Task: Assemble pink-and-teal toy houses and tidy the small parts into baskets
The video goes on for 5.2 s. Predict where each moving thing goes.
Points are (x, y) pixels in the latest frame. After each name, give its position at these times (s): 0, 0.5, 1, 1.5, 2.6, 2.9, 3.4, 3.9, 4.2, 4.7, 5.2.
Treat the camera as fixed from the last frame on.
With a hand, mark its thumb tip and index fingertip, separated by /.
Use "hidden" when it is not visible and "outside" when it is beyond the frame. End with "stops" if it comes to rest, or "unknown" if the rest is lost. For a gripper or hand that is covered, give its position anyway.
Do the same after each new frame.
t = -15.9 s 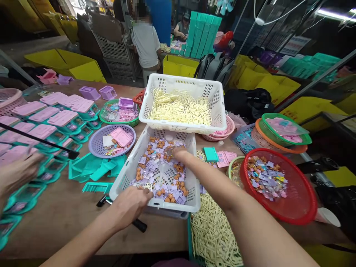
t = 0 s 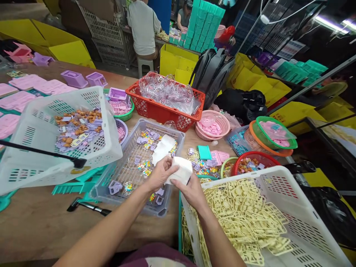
bunch of white sticker sheets: (179, 171) (200, 176) (168, 145) (166, 148) (177, 129) (183, 132) (173, 137) (190, 148) (196, 160) (187, 191) (233, 207)
left hand: (173, 162)/(170, 163) (160, 162)/(156, 154) unknown
right hand: (173, 180)/(179, 164) (198, 178)/(196, 170) (170, 154)/(171, 146) (171, 153)/(168, 140) (178, 128)/(176, 128) (185, 129)/(183, 129) (175, 136)/(175, 134) (194, 151)/(191, 142) (203, 164)/(195, 157) (198, 198)/(191, 183) (246, 213)/(233, 196)

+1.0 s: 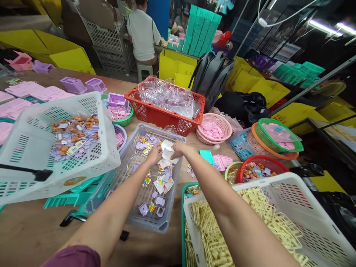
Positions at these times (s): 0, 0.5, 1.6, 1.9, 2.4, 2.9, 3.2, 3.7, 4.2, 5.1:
translucent lavender mesh tray: (142, 178) (142, 178) (142, 178) (142, 178) (142, 178) (142, 178) (142, 178) (142, 178) (142, 178) (154, 174)
bunch of white sticker sheets: (169, 151) (167, 154) (178, 134) (184, 137) (173, 143) (192, 155) (199, 168) (191, 203) (243, 222) (232, 222)
right hand: (171, 160)/(172, 152) (172, 159)/(168, 145) (179, 133)/(177, 133) (186, 135)/(184, 134) (176, 142)/(176, 139) (198, 159)/(193, 149) (207, 173)/(198, 165) (203, 214)/(195, 194) (258, 230)/(242, 208) (247, 232)/(235, 210)

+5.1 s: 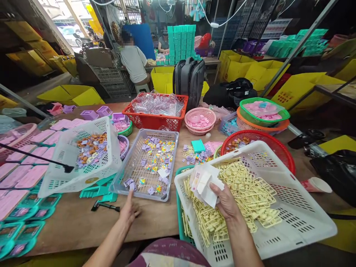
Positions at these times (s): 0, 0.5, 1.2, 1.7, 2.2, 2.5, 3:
translucent lavender mesh tray: (150, 164) (152, 154) (194, 121) (187, 134) (155, 139) (137, 141) (162, 148)
bunch of white sticker sheets: (206, 183) (203, 184) (202, 186) (199, 187) (204, 182) (197, 133) (233, 142)
left hand: (136, 191)/(138, 193) (144, 185)/(144, 185) (162, 139)/(159, 122) (160, 139)/(164, 129) unknown
right hand: (211, 184)/(208, 175) (209, 184)/(205, 176) (208, 187)/(204, 178) (204, 187)/(201, 177) (209, 181)/(205, 171) (202, 138)/(205, 128) (236, 144)/(231, 135)

